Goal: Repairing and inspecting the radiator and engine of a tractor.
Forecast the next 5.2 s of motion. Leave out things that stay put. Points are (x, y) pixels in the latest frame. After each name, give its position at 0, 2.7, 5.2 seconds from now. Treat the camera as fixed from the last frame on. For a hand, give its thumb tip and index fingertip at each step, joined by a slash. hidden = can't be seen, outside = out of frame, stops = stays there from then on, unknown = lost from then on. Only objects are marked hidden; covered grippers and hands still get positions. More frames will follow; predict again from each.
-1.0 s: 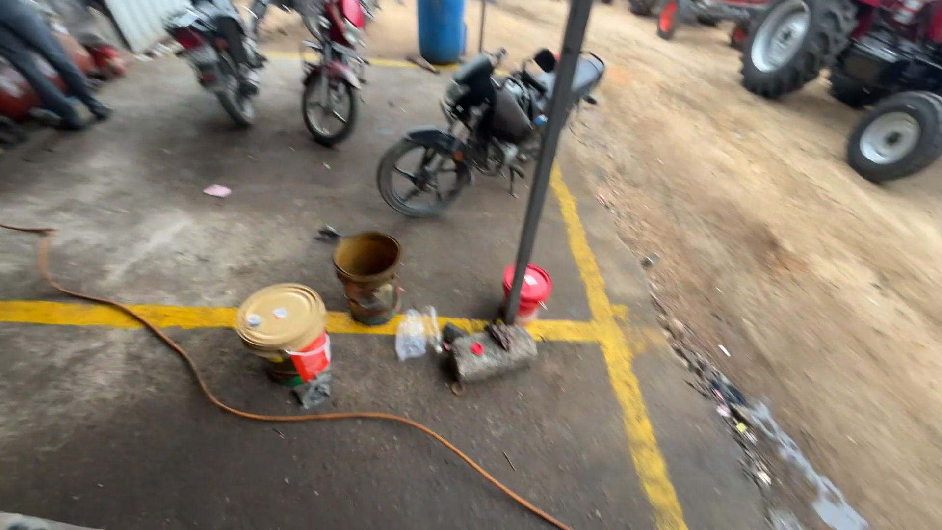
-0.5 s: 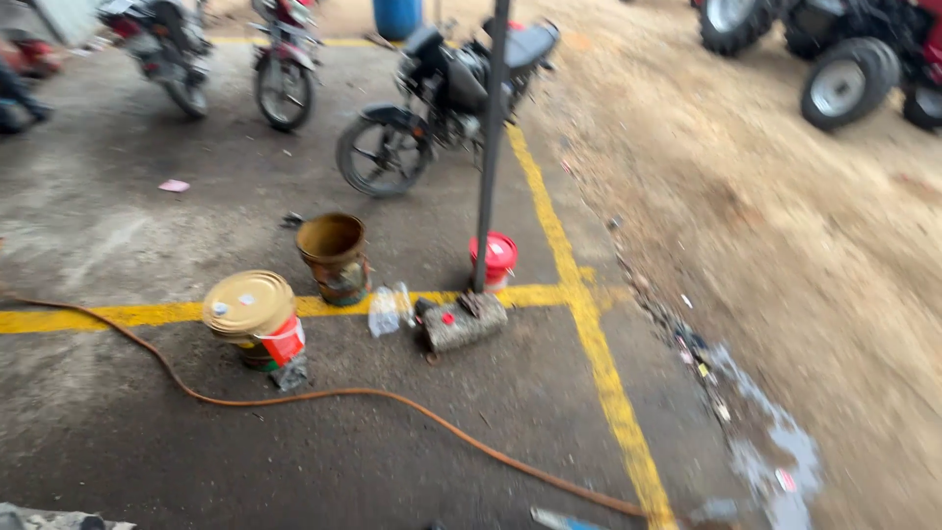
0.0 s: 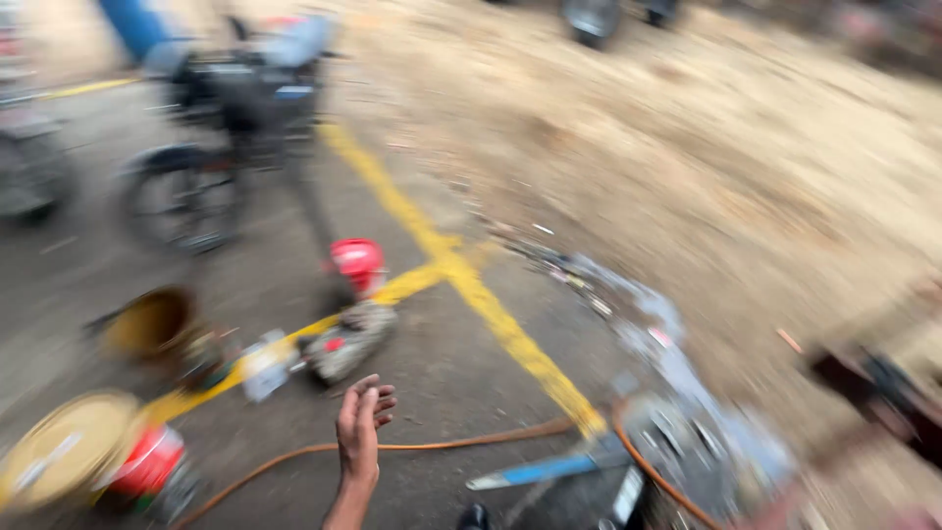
orange air hose: (508, 436) (552, 429) (538, 443)
left hand: (369, 393)/(375, 384) outside (227, 363)/(227, 352)
right hand: outside/(934, 527) outside outside

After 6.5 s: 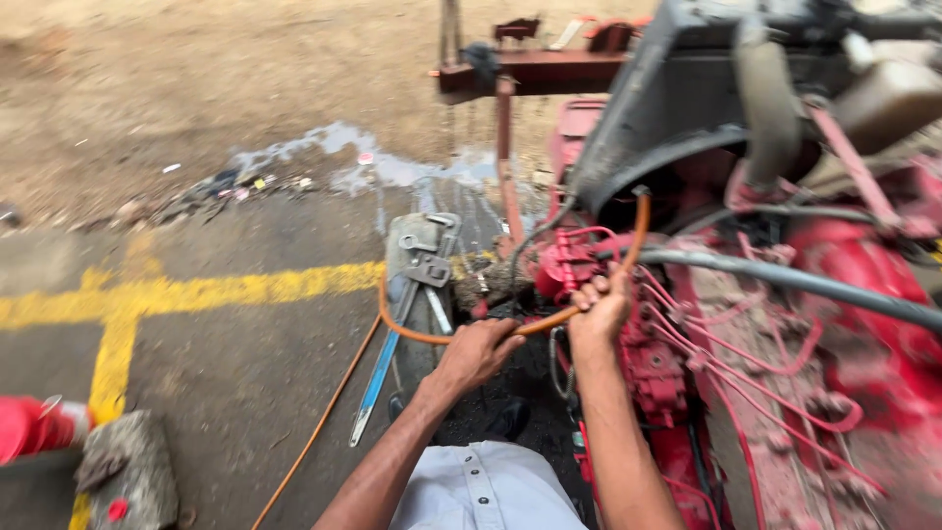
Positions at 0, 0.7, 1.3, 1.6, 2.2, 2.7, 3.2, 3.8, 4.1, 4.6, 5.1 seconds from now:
orange air hose: (419, 337) (380, 335) (419, 331) (422, 329) (424, 319) (430, 291) (443, 277) (440, 314) (432, 279) (442, 237) (450, 218)
left hand: (519, 340)/(509, 336) (513, 332)/(502, 323) (525, 322)/(519, 315) (532, 318)/(525, 312) (535, 312)/(528, 305) (541, 266)/(533, 269) (588, 229)/(568, 240) (571, 299)/(560, 299) (533, 277)/(526, 274) (538, 234)/(535, 229) (539, 226)/(533, 227)
right hand: (627, 272)/(614, 264) (513, 252)/(515, 272) (615, 260)/(605, 256) (615, 257)/(602, 250) (621, 253)/(610, 242) (622, 223)/(617, 227) (637, 204)/(632, 205) (656, 263)/(639, 266) (618, 246)/(618, 236) (621, 243)/(623, 235) (625, 236)/(624, 231)

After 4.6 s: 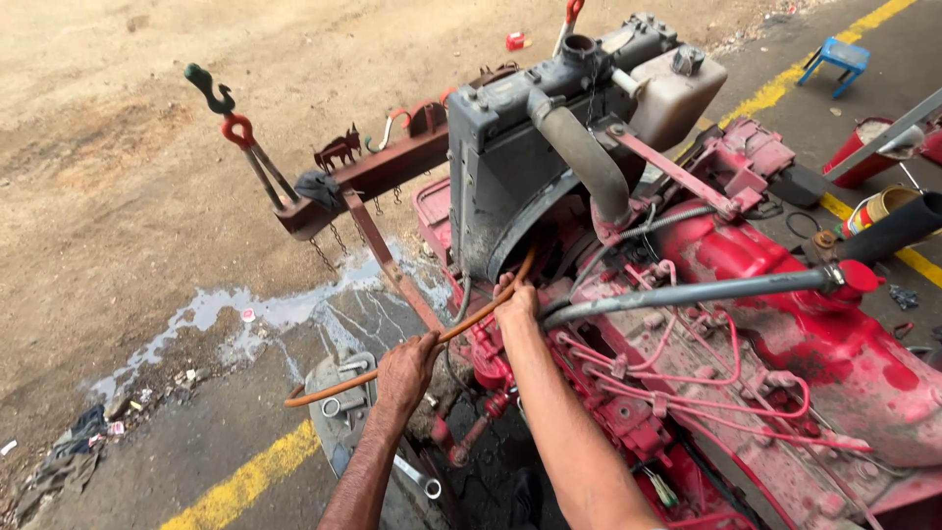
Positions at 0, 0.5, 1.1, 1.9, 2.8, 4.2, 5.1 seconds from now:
orange air hose: (341, 387) (340, 355) (457, 463) (448, 470) (458, 456) (369, 463) (347, 448)
left hand: (440, 346)/(435, 339) (436, 322)/(431, 324) unknown
right hand: (520, 278)/(518, 270) (520, 270)/(517, 266) (523, 394)/(528, 376) (639, 219)/(633, 206) (641, 226)/(633, 212) (573, 295)/(601, 271) (543, 255)/(568, 236)

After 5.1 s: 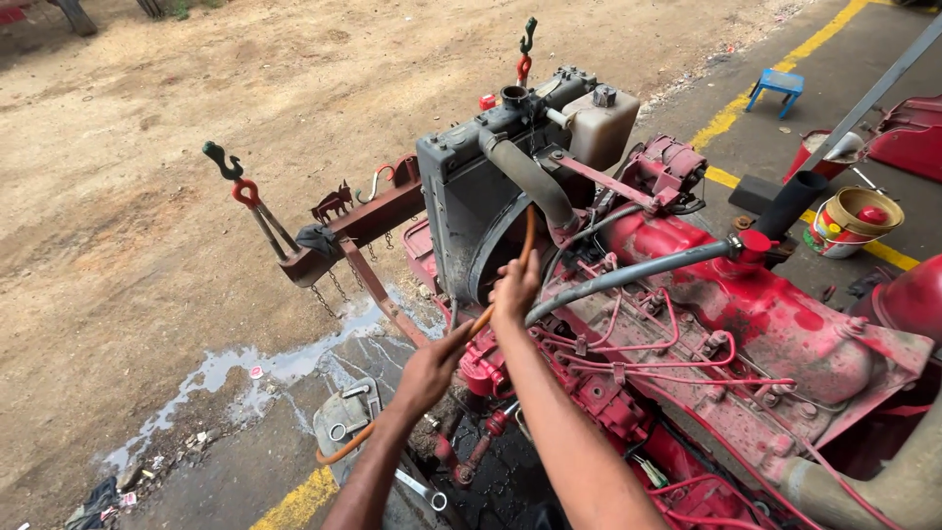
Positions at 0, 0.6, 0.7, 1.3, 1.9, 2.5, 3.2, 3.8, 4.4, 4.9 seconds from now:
orange air hose: (350, 446) (387, 451) (390, 444) (332, 518) (355, 426) (357, 438) (301, 511) (301, 506) (300, 477) (226, 439)
left hand: (462, 349)/(470, 331) (521, 353)/(525, 332) (521, 351)/(525, 329) (433, 445)/(450, 413) (465, 367)/(477, 353) (465, 366)/(473, 351) (384, 468)/(394, 440) outside outside outside
right hand: (514, 263)/(535, 247) (561, 261)/(554, 246) (562, 257)/(556, 243) (502, 352)/(522, 331) (518, 316)/(515, 319) (509, 319)/(507, 315) (474, 367)/(464, 369) (452, 343)/(440, 342) (418, 327)/(411, 317) (360, 321)/(361, 312)

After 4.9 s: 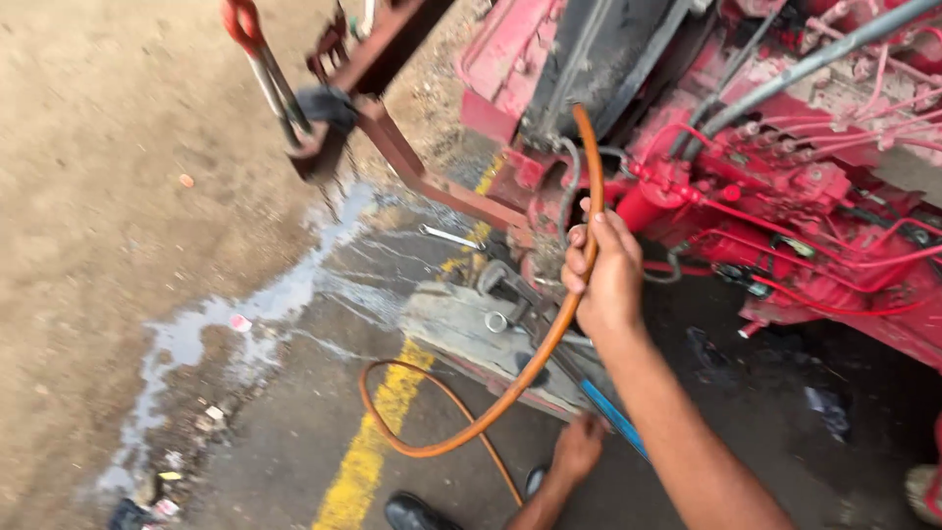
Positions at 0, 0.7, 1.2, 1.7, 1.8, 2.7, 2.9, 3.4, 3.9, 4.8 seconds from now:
orange air hose: (493, 414) (466, 146) (479, 150) (471, 112) (464, 104) (445, 67) (448, 38) (439, 50) (375, 83) (327, 70)
left hand: (601, 419)/(591, 420) (440, 148)/(439, 168) (453, 149)/(449, 175) (438, 114)/(440, 140) (435, 104)/(437, 131) outside outside outside outside outside
right hand: (595, 215)/(580, 206) (536, 70)/(536, 72) (548, 83)/(543, 87) (550, 55)/(556, 52) (526, 59)/(534, 35) outside outside outside outside (325, 18)/outside

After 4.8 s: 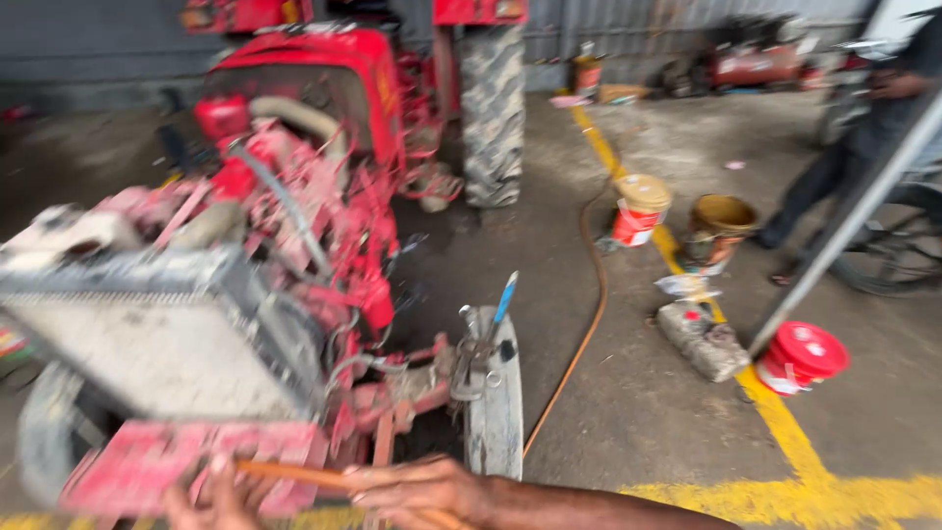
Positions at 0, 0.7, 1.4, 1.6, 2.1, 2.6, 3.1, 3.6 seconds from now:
orange air hose: (427, 512) outside (648, 464) (694, 452) (712, 409) (660, 315) (663, 307) (700, 291)
left hand: (238, 488)/(227, 487) outside outside (738, 528)/(701, 503) (745, 435)/(707, 419) unknown
right hand: (388, 518)/(365, 502) outside outside outside (796, 459)/(768, 444) (683, 366)/(668, 360) (686, 326)/(671, 323) (703, 309)/(682, 310)

